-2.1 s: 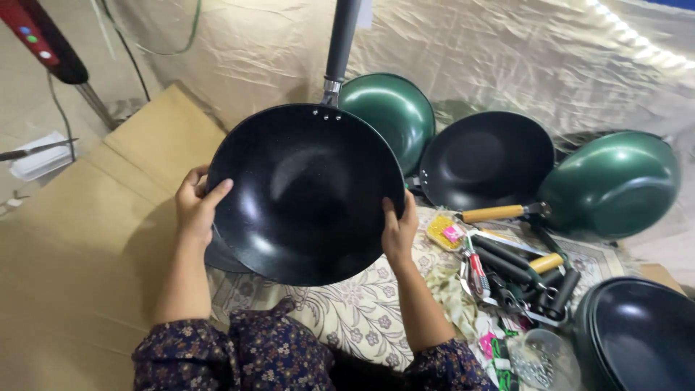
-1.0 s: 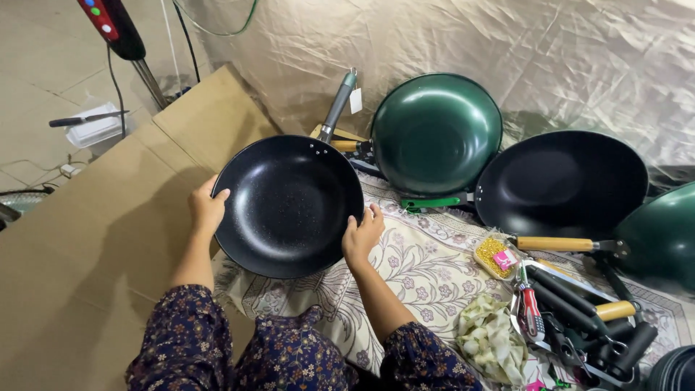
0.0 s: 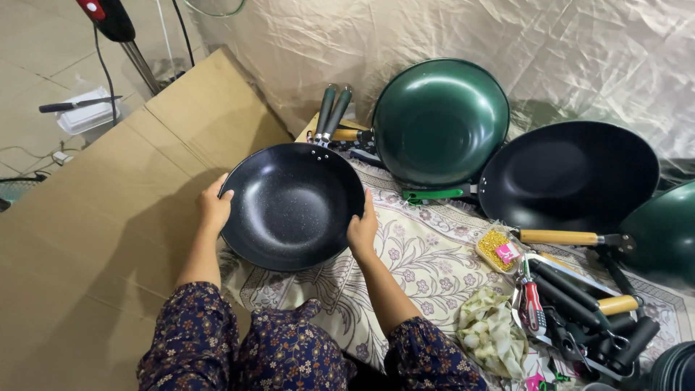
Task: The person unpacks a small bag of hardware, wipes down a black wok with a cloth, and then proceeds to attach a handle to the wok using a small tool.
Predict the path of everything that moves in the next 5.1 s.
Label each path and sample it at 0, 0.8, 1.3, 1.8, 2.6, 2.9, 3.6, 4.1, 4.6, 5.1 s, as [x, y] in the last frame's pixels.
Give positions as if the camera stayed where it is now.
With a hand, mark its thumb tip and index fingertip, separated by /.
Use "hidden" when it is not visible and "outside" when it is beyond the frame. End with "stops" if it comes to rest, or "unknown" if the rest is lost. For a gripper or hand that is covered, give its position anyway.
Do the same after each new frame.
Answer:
left hand: [231, 193]/[227, 176] [243, 200]/[229, 172] [390, 219]/[396, 200] [590, 314]/[591, 297] outside outside outside outside outside [506, 205]/[512, 187]
right hand: [355, 217]/[368, 187] [354, 220]/[370, 189] [400, 234]/[413, 207] [582, 312]/[589, 291] outside outside outside outside outside [687, 311]/[692, 323]

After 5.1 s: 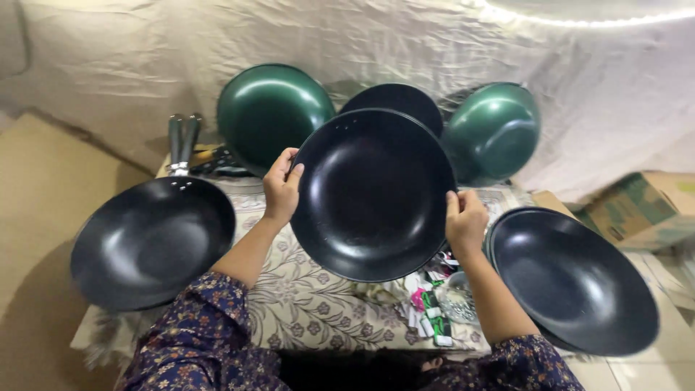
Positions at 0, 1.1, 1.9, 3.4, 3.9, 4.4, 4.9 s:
handleless black wok with green outside: [372, 194] [307, 245] stops
left hand: [302, 165]/[301, 150] [269, 204]/[270, 192] [284, 187]/[288, 187] [331, 214]/[337, 190] [285, 215]/[289, 188] [298, 212]/[305, 184] [393, 232]/[395, 225]
right hand: [449, 194]/[455, 200] [380, 257]/[384, 259] [378, 231]/[378, 228] [357, 206]/[362, 205] [359, 210]/[364, 212] [369, 213]/[371, 209] [418, 230]/[417, 227]

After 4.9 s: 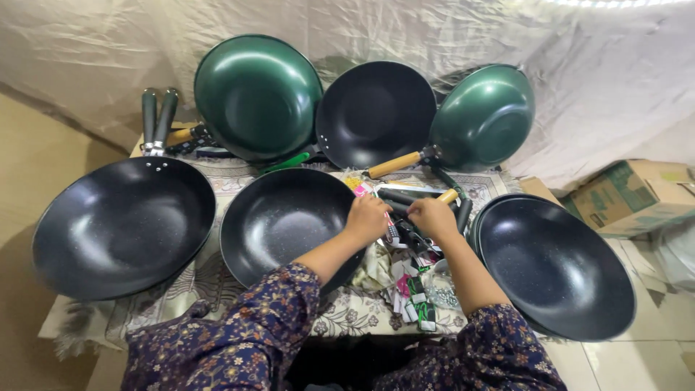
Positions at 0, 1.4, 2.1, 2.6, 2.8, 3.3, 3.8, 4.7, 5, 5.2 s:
handleless black wok with green outside: [293, 229] [293, 229] [293, 229] [293, 229] [293, 229] [293, 229] [293, 229] [295, 231] [289, 221] [290, 214]
metal handle bracket: hidden [412, 215] [409, 210] [372, 217] [360, 223] [349, 213] [351, 226] [369, 211] [375, 202] [378, 197]
left hand: [387, 219]/[389, 212] [404, 216]/[410, 213] [411, 209]/[405, 200] [370, 209]/[367, 208] [354, 212]/[354, 207] [347, 224]/[341, 221] [360, 239]/[354, 240] [346, 278]/[348, 257] [340, 248]/[339, 245] [336, 230]/[335, 219]
right hand: [413, 218]/[411, 214] [420, 217]/[423, 216] [416, 198]/[419, 193] [374, 209]/[372, 214] [362, 217]/[361, 221] [358, 219]/[363, 211] [354, 225]/[358, 226] [368, 219]/[372, 211] [371, 204]/[376, 198] [369, 201]/[371, 194]

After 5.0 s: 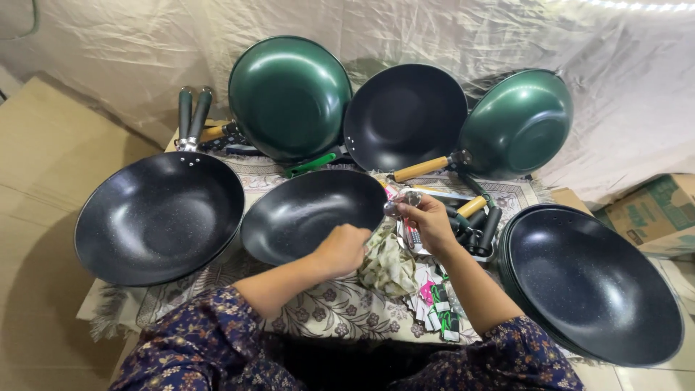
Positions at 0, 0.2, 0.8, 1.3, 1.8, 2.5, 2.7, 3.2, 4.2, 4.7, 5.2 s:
handleless black wok with green outside: [314, 218] [316, 212] [329, 217] [333, 217] [330, 217] stops
metal handle bracket: [401, 204] [404, 200] [390, 190] [381, 191] [372, 186] [362, 191] [362, 193] [355, 187] stops
left hand: [363, 248]/[362, 245] [361, 230]/[361, 219] [345, 197]/[350, 183] [343, 192]/[350, 190] [341, 192]/[346, 190] [344, 200]/[339, 198] [343, 203]/[337, 201] [339, 196]/[330, 193] [338, 198]/[330, 196] stops
right hand: [397, 206]/[402, 201] [395, 203]/[397, 196] [387, 192]/[391, 185] [378, 185]/[384, 186] [371, 186]/[383, 183] [361, 187]/[370, 184] [359, 191]/[369, 190] [363, 199]/[368, 173] [361, 204]/[371, 173] stops

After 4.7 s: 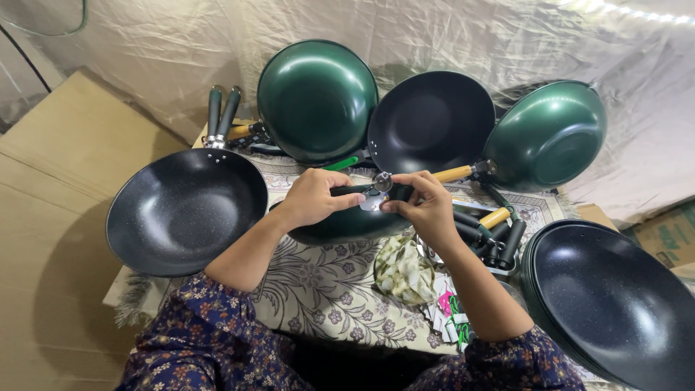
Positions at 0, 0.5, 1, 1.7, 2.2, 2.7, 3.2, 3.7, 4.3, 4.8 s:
metal handle bracket: [377, 191] [377, 192] [377, 192] [378, 206] [379, 215] [379, 216] [380, 217] [383, 217] [390, 220] [404, 224]
left hand: [359, 202]/[352, 200] [359, 201]/[353, 202] [358, 201]/[352, 202] [363, 211]/[356, 207] [360, 220]/[356, 216] [363, 229]/[354, 220] [367, 227]/[356, 225] [372, 221]/[358, 227] [378, 225]/[363, 225] [388, 231]/[370, 231]
right hand: [381, 208]/[393, 178] [382, 209]/[393, 179] [380, 210]/[392, 180] [379, 218]/[392, 194] [377, 230]/[384, 209] [378, 231]/[383, 209] [378, 232]/[384, 211] [380, 233]/[386, 211] [383, 234]/[390, 213] [414, 235]/[425, 199]

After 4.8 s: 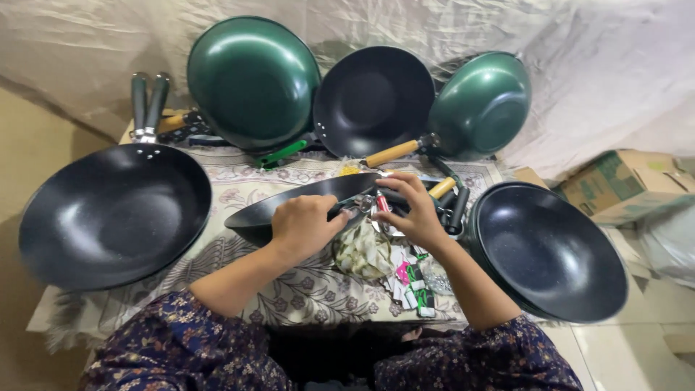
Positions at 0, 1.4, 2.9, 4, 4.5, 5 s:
handleless black wok with green outside: [306, 213] [309, 212] [304, 213] [297, 224] stops
metal handle bracket: [359, 206] [366, 205] [362, 209] [347, 234] stops
small screw: hidden hidden hidden [354, 198] [334, 229] hidden
left hand: [344, 215]/[326, 218] [353, 214]/[335, 215] [349, 218]/[335, 215] [328, 237]/[317, 234] [329, 246]/[313, 245] [329, 245]/[313, 244]
right hand: [370, 216]/[377, 179] [433, 266]/[438, 263] [434, 262]/[436, 262] [362, 202]/[359, 197] [342, 235]/[337, 233] [337, 242]/[333, 243]

